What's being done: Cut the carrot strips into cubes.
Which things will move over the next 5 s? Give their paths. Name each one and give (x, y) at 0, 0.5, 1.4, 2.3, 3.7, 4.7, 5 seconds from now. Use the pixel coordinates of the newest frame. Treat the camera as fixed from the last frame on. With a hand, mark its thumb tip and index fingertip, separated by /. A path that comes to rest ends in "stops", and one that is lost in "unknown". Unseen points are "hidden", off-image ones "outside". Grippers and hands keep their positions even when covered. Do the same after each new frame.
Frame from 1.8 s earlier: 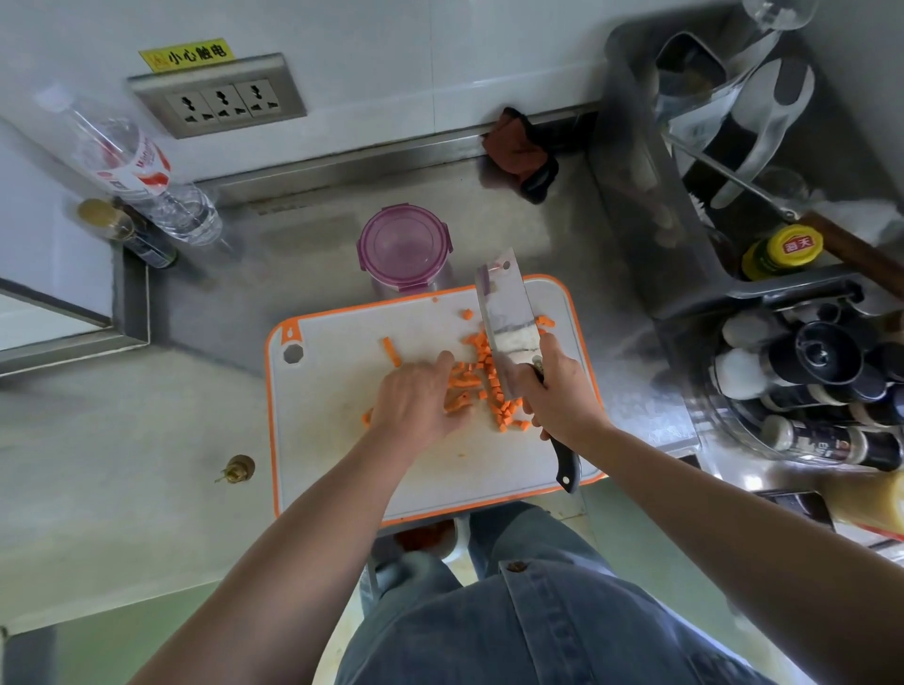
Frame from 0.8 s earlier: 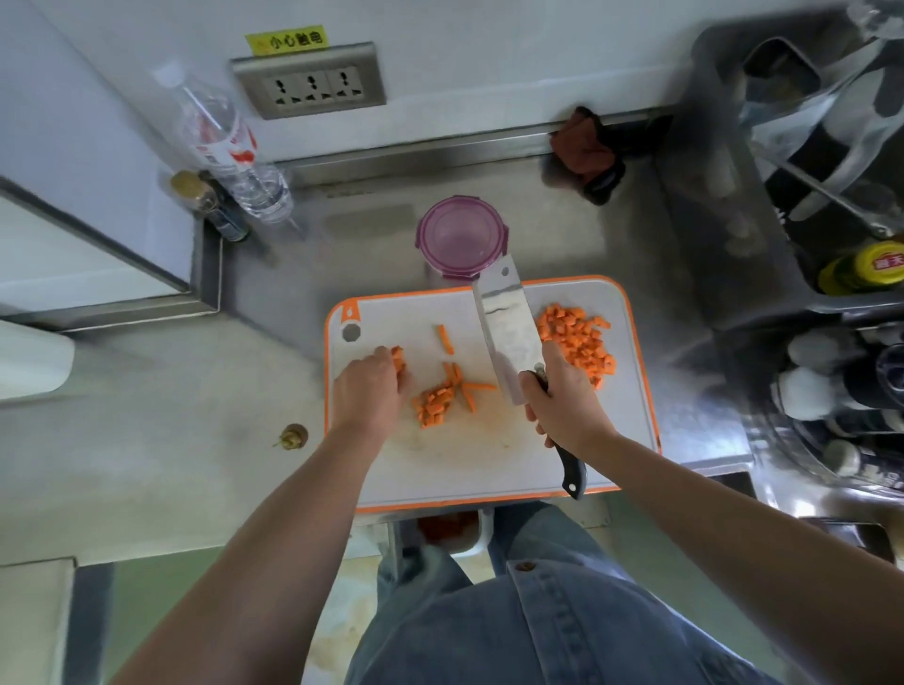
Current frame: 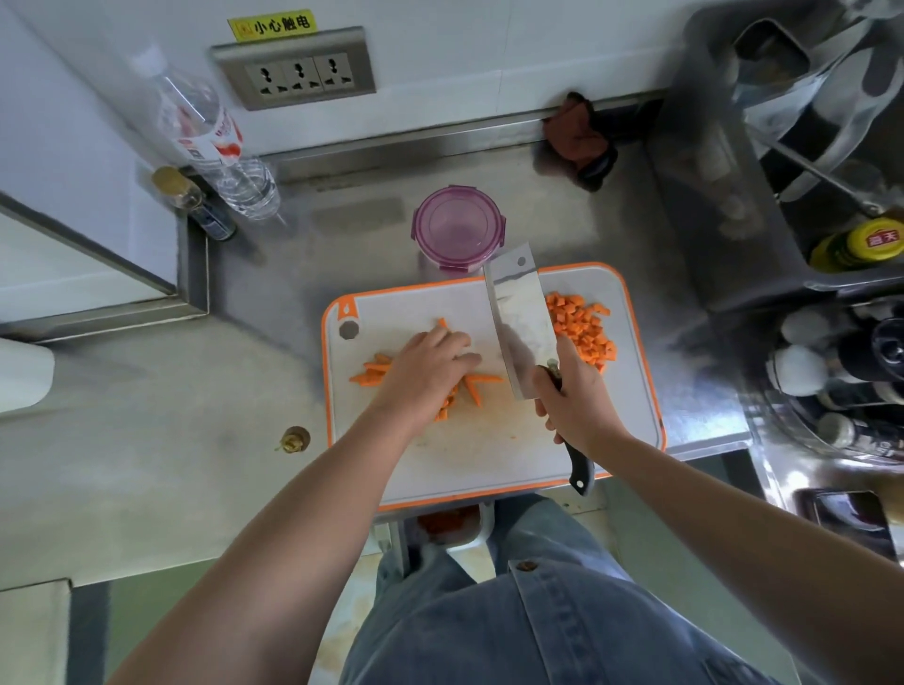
steel cleaver with black handle: (533, 353) (544, 350) (552, 349) (533, 357) (509, 389) (473, 433) (450, 443)
bunch of carrot strips: (468, 380) (469, 379) (468, 343) (434, 310) hidden (388, 415) (384, 431)
small heap of carrot cubes: (444, 405) (444, 405) (444, 405) (444, 405) (448, 389) (430, 408) (418, 403)
left hand: (442, 373)/(468, 362) (447, 360)/(453, 348) (462, 339)/(461, 332) (435, 307)/(418, 311) (445, 389)/(433, 385) (387, 404)/(384, 418) (384, 420)/(383, 436)
right hand: (537, 368)/(544, 369) (549, 364)/(555, 366) (557, 361)/(562, 361) (537, 370)/(540, 366) (524, 395)/(518, 382) (484, 439)/(488, 440) (456, 448)/(451, 451)

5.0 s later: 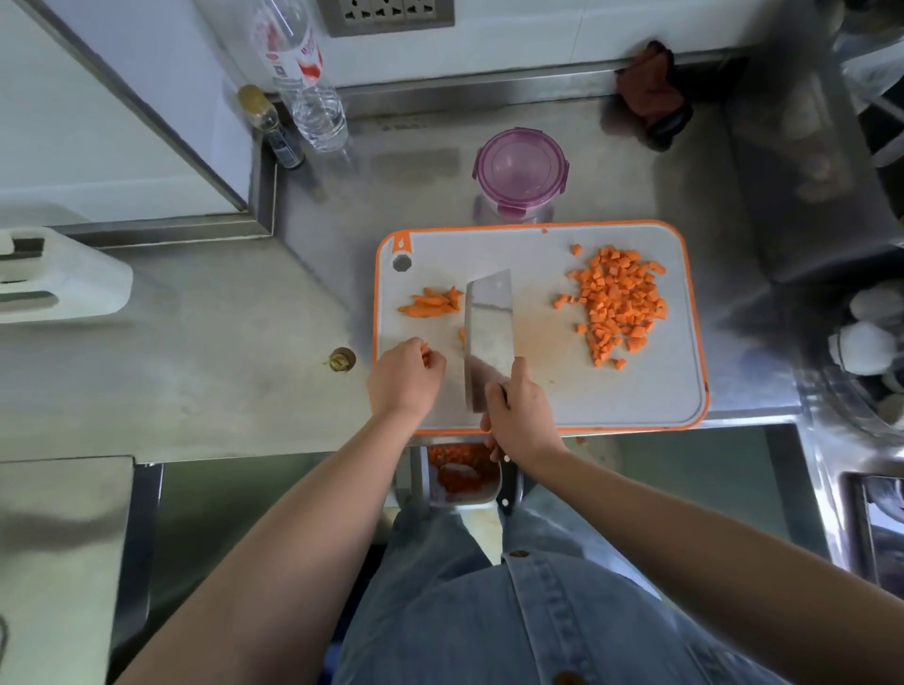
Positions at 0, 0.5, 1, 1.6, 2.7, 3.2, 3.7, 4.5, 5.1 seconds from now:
steel cleaver with black handle: (492, 373) (480, 370) (514, 350) (532, 342) (562, 337) (564, 331) (564, 328) (563, 324) (536, 331)
bunch of carrot strips: (428, 357) (416, 361) (431, 357) (447, 317) (473, 319) (495, 338) (502, 326) (495, 328) (498, 333)
small heap of carrot cubes: (463, 336) (514, 327) (546, 311) (563, 301) hidden hidden hidden hidden hidden
left hand: (428, 349)/(425, 364) (416, 352)/(414, 369) (435, 348)/(430, 359) (452, 313)/(447, 305) (482, 312)/(473, 320) (489, 332)/(485, 311) (508, 335)/(502, 306) (501, 340)/(487, 316) (500, 347)/(488, 314)
right hand: (496, 380)/(493, 380) (481, 376)/(483, 375) (517, 360)/(521, 359) (536, 350)/(539, 347) (566, 342)/(566, 335) (568, 336)/(569, 332) (570, 335)/(570, 324) (571, 332)/(570, 321) (548, 341)/(551, 337)

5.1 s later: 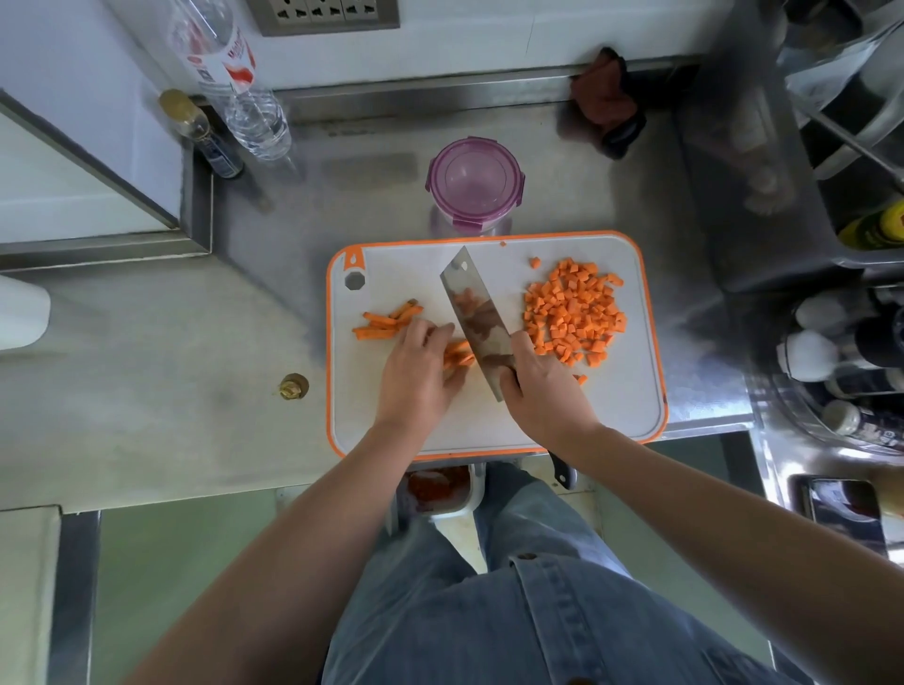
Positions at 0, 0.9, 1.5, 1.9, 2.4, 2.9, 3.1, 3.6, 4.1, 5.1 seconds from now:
steel cleaver with black handle: (496, 353) (501, 348) (489, 340) (483, 345) (479, 346) (476, 334) (478, 332) (471, 342) (486, 338) (476, 342)
left hand: (460, 368)/(447, 334) (448, 365)/(436, 345) (445, 341)/(444, 329) (457, 362)/(450, 342) (460, 357)/(456, 351) (456, 361)/(455, 352) (457, 368)/(449, 349) (449, 365)/(452, 362) (454, 369)/(460, 361) (446, 369)/(453, 362)
right hand: (508, 364)/(511, 359) (514, 358)/(517, 352) (502, 345)/(505, 341) (496, 354)/(499, 350) (491, 367)/(489, 356) (486, 351)/(487, 342) (489, 346)/(490, 337) (487, 366)/(485, 350) (494, 351)/(496, 341) (483, 357)/(489, 353)

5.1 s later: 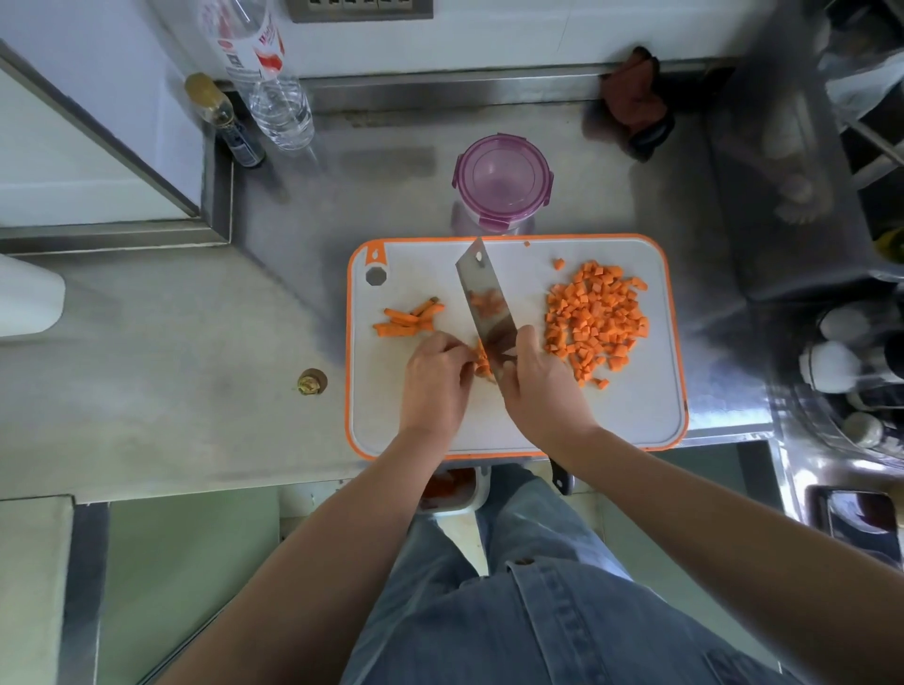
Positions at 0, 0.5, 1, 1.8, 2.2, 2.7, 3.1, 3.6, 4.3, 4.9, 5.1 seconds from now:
steel cleaver with black handle: (500, 343) (491, 355) (499, 348) (486, 362) (525, 347) (507, 363) (497, 361) (501, 369) (551, 346) (526, 331) (528, 331)
bunch of carrot strips: (482, 362) (471, 365) (471, 365) (470, 372) (468, 373) (475, 375) (474, 379) (472, 377) hidden hidden hidden
left hand: (467, 369)/(474, 362) (464, 359)/(464, 350) (457, 369)/(465, 349) (461, 367)/(464, 367) (458, 369)/(462, 366) (468, 381)/(467, 374) (474, 385)/(470, 377) (455, 377)/(452, 369) (413, 361)/(417, 327) (394, 353)/(393, 343) (386, 347)/(397, 342)
right hand: (508, 358)/(513, 355) (504, 380)/(503, 361) (509, 363)/(512, 358) (499, 390)/(499, 361) (535, 356)/(537, 349) (517, 375)/(521, 367) (515, 384)/(512, 364) (512, 380)/(514, 364) (564, 353)/(559, 346) (539, 343)/(538, 337) (538, 343)/(538, 335)

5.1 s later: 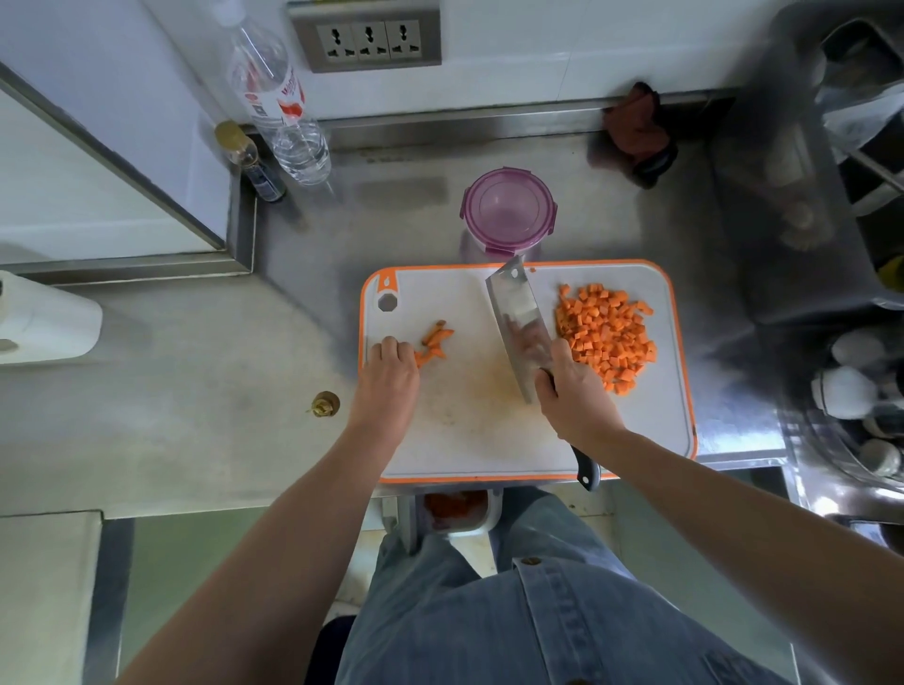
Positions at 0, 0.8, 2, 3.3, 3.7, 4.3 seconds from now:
steel cleaver with black handle: (533, 356) (555, 368) (542, 371) (525, 375) stops
bunch of carrot strips: (417, 357) (508, 378) (511, 381) (504, 384) stops
left hand: (396, 371)/(407, 365) (489, 413)/(486, 369) (514, 395)/(500, 369) (503, 394)/(501, 384) stops
right hand: (543, 368)/(542, 360) (565, 380)/(569, 378) (556, 384)/(558, 378) (539, 394)/(537, 376) (536, 388)/(537, 378) (531, 390)/(535, 379)

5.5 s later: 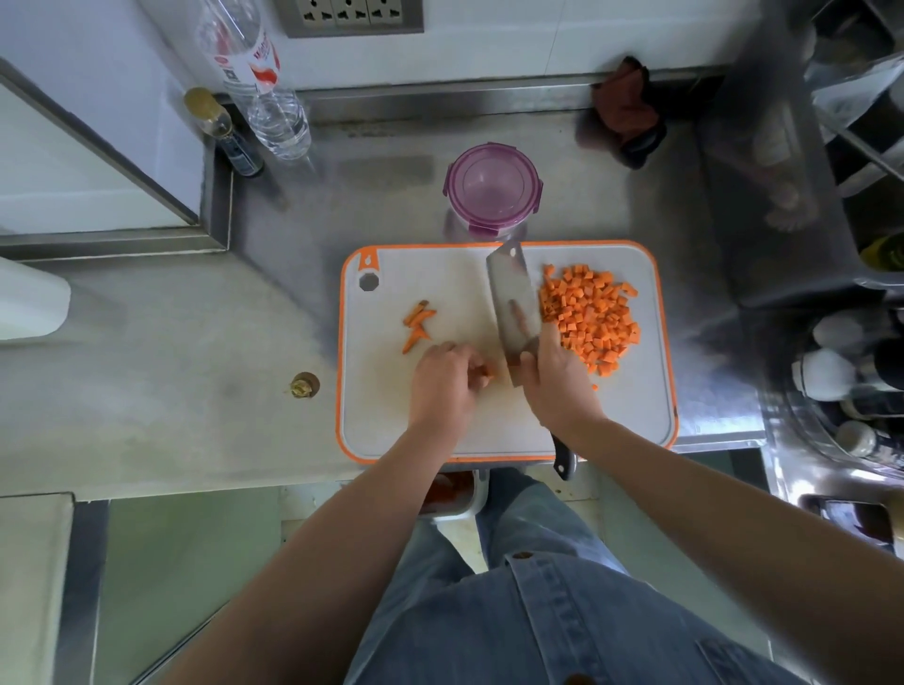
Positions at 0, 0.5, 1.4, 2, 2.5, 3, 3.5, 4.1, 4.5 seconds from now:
steel cleaver with black handle: (521, 345) (528, 359) (510, 348) (522, 350) (530, 354) (515, 351) (508, 347) (511, 349) (500, 348)
bunch of carrot strips: (418, 323) (418, 322) (472, 360) (470, 362) (475, 361) (478, 361) (472, 365) (481, 357) (475, 356)
left hand: (483, 375)/(481, 366) (418, 358)/(413, 336) (474, 370)/(470, 342) (449, 376)/(444, 370) (468, 362)/(458, 351) (484, 365)/(467, 345) (462, 384)/(452, 372) (473, 339)/(468, 344) (481, 364)/(466, 344)
right hand: (529, 351)/(529, 343) (542, 370)/(542, 358) (520, 358)/(521, 348) (533, 360)/(534, 357) (544, 365)/(546, 362) (529, 361)/(530, 342) (520, 356)/(522, 341) (527, 358)/(527, 344) (513, 357)/(514, 347)

